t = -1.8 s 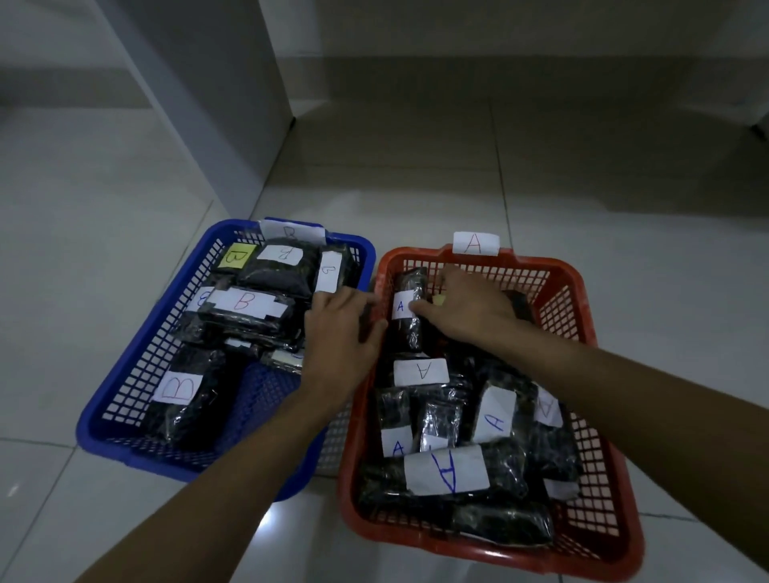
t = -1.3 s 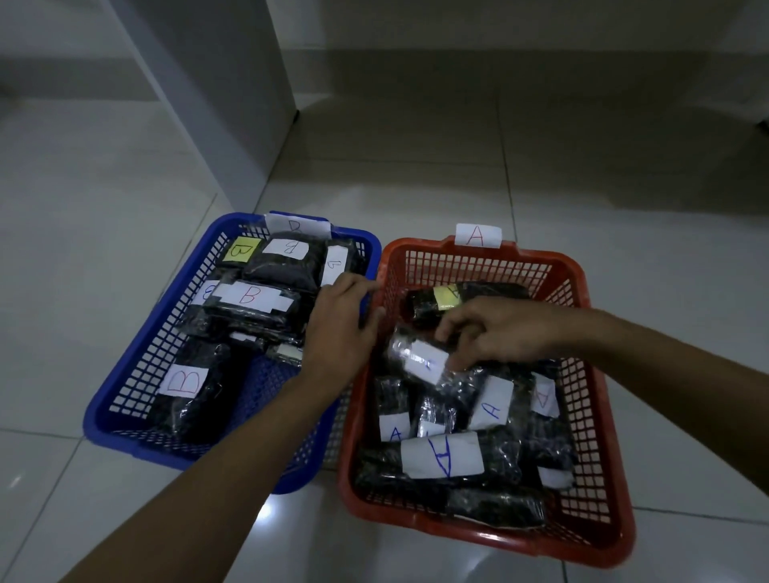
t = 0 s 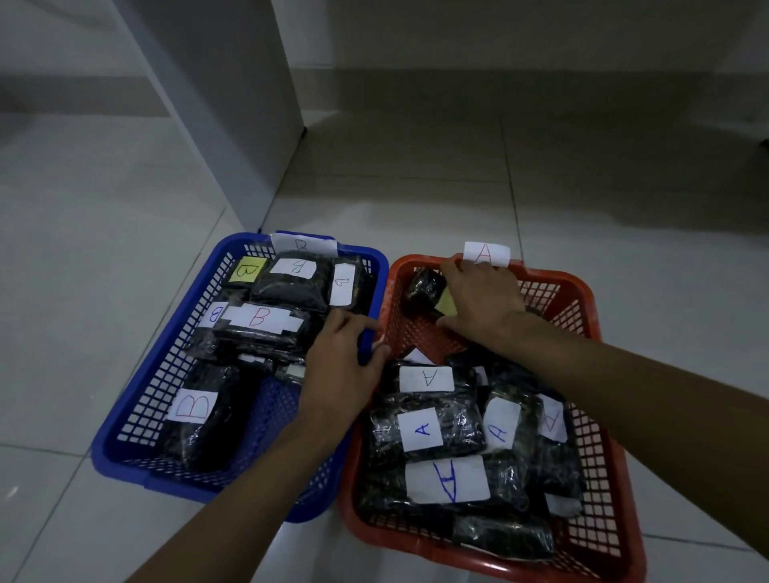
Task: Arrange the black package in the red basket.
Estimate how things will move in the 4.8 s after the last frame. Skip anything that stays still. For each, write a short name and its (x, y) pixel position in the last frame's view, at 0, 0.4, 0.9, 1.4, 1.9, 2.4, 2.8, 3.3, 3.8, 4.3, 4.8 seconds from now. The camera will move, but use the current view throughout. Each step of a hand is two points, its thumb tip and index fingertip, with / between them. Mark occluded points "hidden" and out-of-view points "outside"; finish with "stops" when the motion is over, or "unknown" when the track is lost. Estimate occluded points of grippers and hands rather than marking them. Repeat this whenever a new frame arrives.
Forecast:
black package with yellow A label: (447, 297) (446, 273) (565, 422) (608, 455) stops
flat black package with small A label: hidden (523, 355) (523, 355) (523, 355) (499, 330) (462, 312) (448, 325) (448, 324) (445, 328) (446, 329) (450, 334)
long black package with red A label: hidden hidden hidden (511, 371) (511, 371) (511, 371) (511, 371) (511, 371) (511, 371) (511, 371) (515, 340)
left hand: (386, 341)/(380, 323) (387, 339)/(379, 322) (413, 339)/(412, 318) (439, 335)/(438, 320) (394, 330)/(402, 305) (390, 329)/(399, 311) (390, 328)/(401, 316) (390, 325)/(399, 312) stops
right hand: (436, 320)/(447, 262) (427, 303)/(439, 253) (508, 421)/(516, 341) (539, 363)/(582, 335) (497, 331)/(503, 324) (478, 294)/(481, 269) (460, 307)/(471, 303) (451, 350)/(489, 291) (450, 350)/(459, 302) (470, 353)/(482, 336) (489, 349)/(499, 278)

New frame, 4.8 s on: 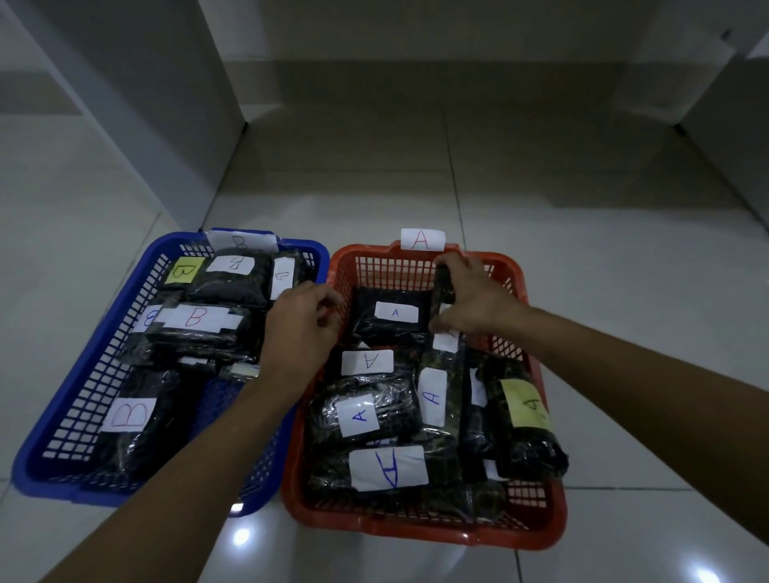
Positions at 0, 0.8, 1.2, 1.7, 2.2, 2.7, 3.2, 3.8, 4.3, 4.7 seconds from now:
shiny black package with square blue A label: (363, 414) (363, 414) (363, 414) (363, 414) (363, 414) (363, 414) (366, 415) (393, 295) (382, 290) (387, 290)
long black package with red A label: (446, 319) outside outside outside outside (447, 407) (481, 444) stops
left hand: (331, 314)/(340, 297) (325, 337)/(312, 311) (323, 331)/(314, 311) (326, 331)/(320, 308) (369, 362)/(371, 358) (357, 349)/(363, 343) (334, 332)/(345, 322) (320, 296)/(328, 291) (359, 316)/(351, 289) (395, 322)/(389, 302)
right hand: (429, 331)/(436, 262) (377, 360)/(367, 340) (377, 371)/(380, 341) (381, 330)/(390, 334) outside/(446, 550) (427, 337)/(416, 340) (377, 430)/(379, 388) (414, 294)/(415, 280) (400, 290)/(409, 279) (478, 398)/(477, 367)

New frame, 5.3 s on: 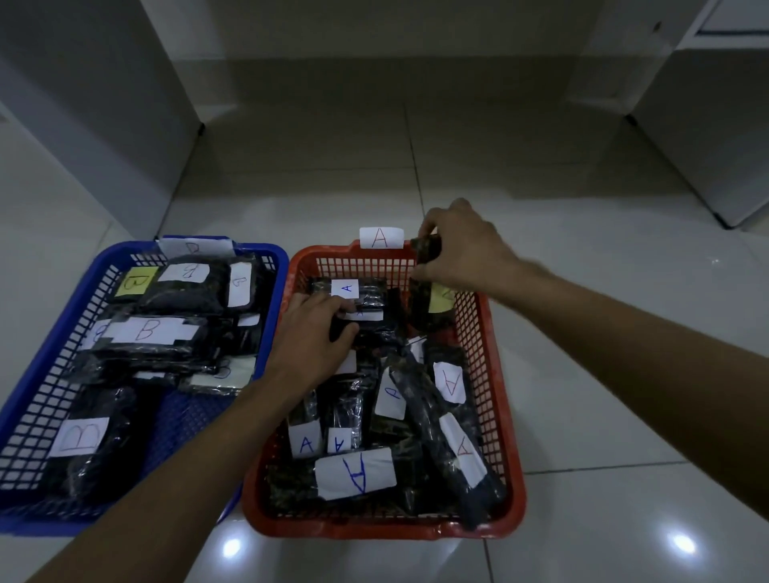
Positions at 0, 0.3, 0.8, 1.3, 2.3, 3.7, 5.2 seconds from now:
black package with yellow A label: (435, 288) (434, 284) (438, 300) (435, 303) (428, 313) hidden hidden
long black package with red A label: (448, 435) (448, 435) (448, 435) (448, 435) (448, 435) (360, 282) (357, 284)
olive-black package with blue A label: (390, 397) (390, 397) (390, 397) (390, 397) (390, 397) (390, 397) (433, 297)
left hand: (355, 322)/(351, 304) (344, 320)/(341, 301) (320, 324)/(322, 303) (302, 338)/(319, 301) (304, 342)/(321, 311) (304, 325)/(312, 305) (304, 330)/(311, 307)
right hand: (414, 274)/(424, 238) (417, 279)/(422, 239) (414, 278)/(422, 245) (420, 321)/(429, 261) (405, 334)/(416, 288) (376, 296)/(369, 275) (421, 285)/(427, 260)

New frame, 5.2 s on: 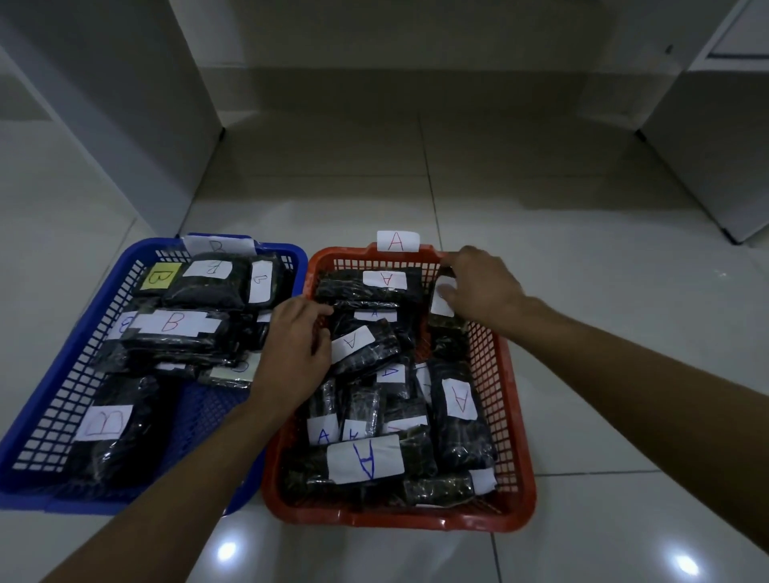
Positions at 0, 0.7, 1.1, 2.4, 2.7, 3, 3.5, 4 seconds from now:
small black package with red A label: hidden hidden hidden (347, 371) (339, 366) (334, 366) (348, 335) (341, 337)
left hand: (322, 328)/(329, 307) (323, 328)/(329, 308) (305, 334)/(312, 309) (285, 397)/(286, 367) stops
right hand: (435, 289)/(441, 265) (409, 302)/(428, 263) (382, 371)/(371, 326) (352, 373)/(366, 374) (319, 387)/(327, 374) (325, 381)/(326, 375) (352, 345)/(351, 328) (342, 343)/(340, 312)

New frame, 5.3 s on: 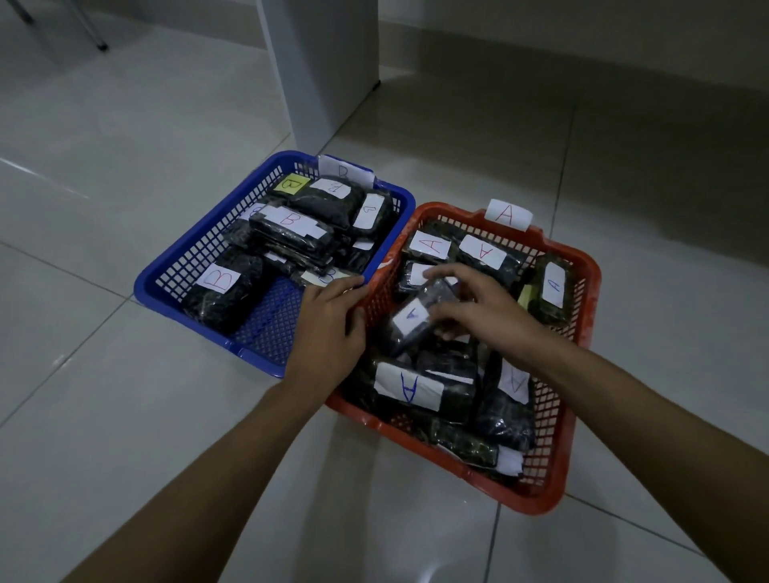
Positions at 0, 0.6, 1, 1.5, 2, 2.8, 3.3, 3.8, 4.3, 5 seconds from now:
black package with thin dark A label: (423, 276) (423, 276) (423, 276) (423, 276) (423, 276) (423, 276) (423, 276) (423, 276) (423, 276) (461, 282)
small glossy black package with blue A label: (419, 313) (432, 315) (427, 317) (431, 320) (430, 310) (445, 322) stops
small matte black package with blue A label: (455, 344) hidden hidden hidden hidden hidden (470, 331) (499, 316) (502, 312) (515, 296)
left hand: (353, 307)/(365, 283) (356, 311)/(364, 284) (359, 312)/(365, 285) (360, 314)/(364, 287) (362, 314)/(365, 286) (363, 313)/(365, 284) (375, 325)/(380, 296) (362, 327)/(373, 304) (418, 326)/(426, 308) (419, 311)/(444, 274)
right hand: (430, 312)/(424, 279) (440, 313)/(466, 304) (443, 312)/(475, 320) (427, 337)/(467, 322) (434, 328)/(476, 306) (430, 345)/(484, 306) (434, 338)/(476, 305) (495, 310)/(500, 274) (486, 333)/(505, 280) (484, 306)/(517, 282)

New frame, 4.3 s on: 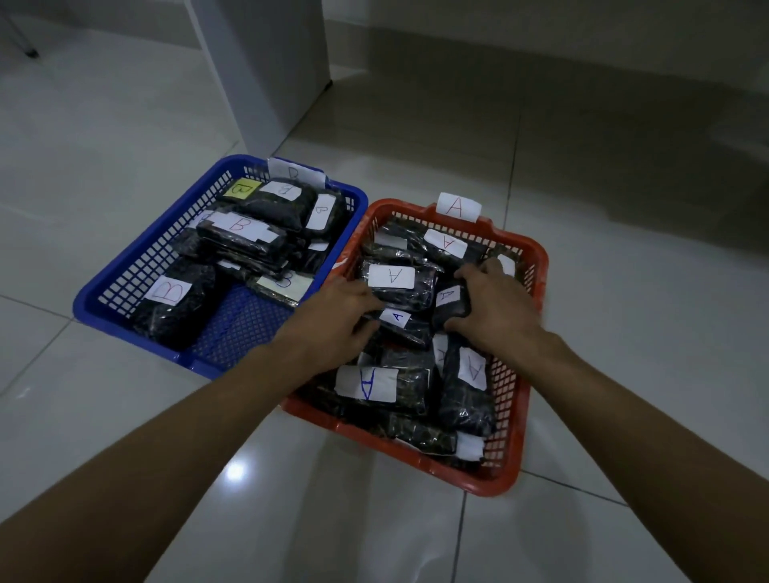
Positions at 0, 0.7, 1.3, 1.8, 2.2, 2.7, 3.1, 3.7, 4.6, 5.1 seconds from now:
long black package with red A label: (437, 242) (437, 242) (429, 221) (429, 206) stops
black package with thin dark A label: (398, 281) (411, 276) (403, 276) (400, 275) (396, 276) (396, 279) (404, 261) (409, 264) (399, 262) (399, 262)
small black package with red A label: (392, 245) (392, 245) (392, 245) (394, 251) (390, 250) (388, 250) (454, 260) (448, 292) (459, 266) (459, 266)
small glossy black package with blue A label: (401, 323) (401, 323) (401, 323) (401, 323) (401, 323) (401, 323) (401, 323) (401, 323) (406, 315) (394, 309)
small matte black package with blue A label: (452, 302) (463, 285) (455, 287) (455, 287) (455, 287) (455, 287) (455, 287) hidden hidden hidden
left hand: (375, 323)/(382, 304) (378, 308)/(400, 269) (367, 265)/(376, 240) (368, 270)/(379, 248) (378, 310)/(370, 257) (367, 303)/(371, 261) (369, 279)/(383, 236) (370, 288)/(389, 249) (344, 287)/(360, 246) (340, 286)/(355, 253)
right hand: (443, 324)/(458, 271) (438, 298)/(470, 272) (439, 250)/(444, 215) (409, 255)/(407, 226) (408, 246)/(405, 242) (403, 251)/(406, 244) (479, 260)/(480, 249) (433, 315)/(437, 274) (422, 340)/(406, 295) (424, 319)/(414, 295)

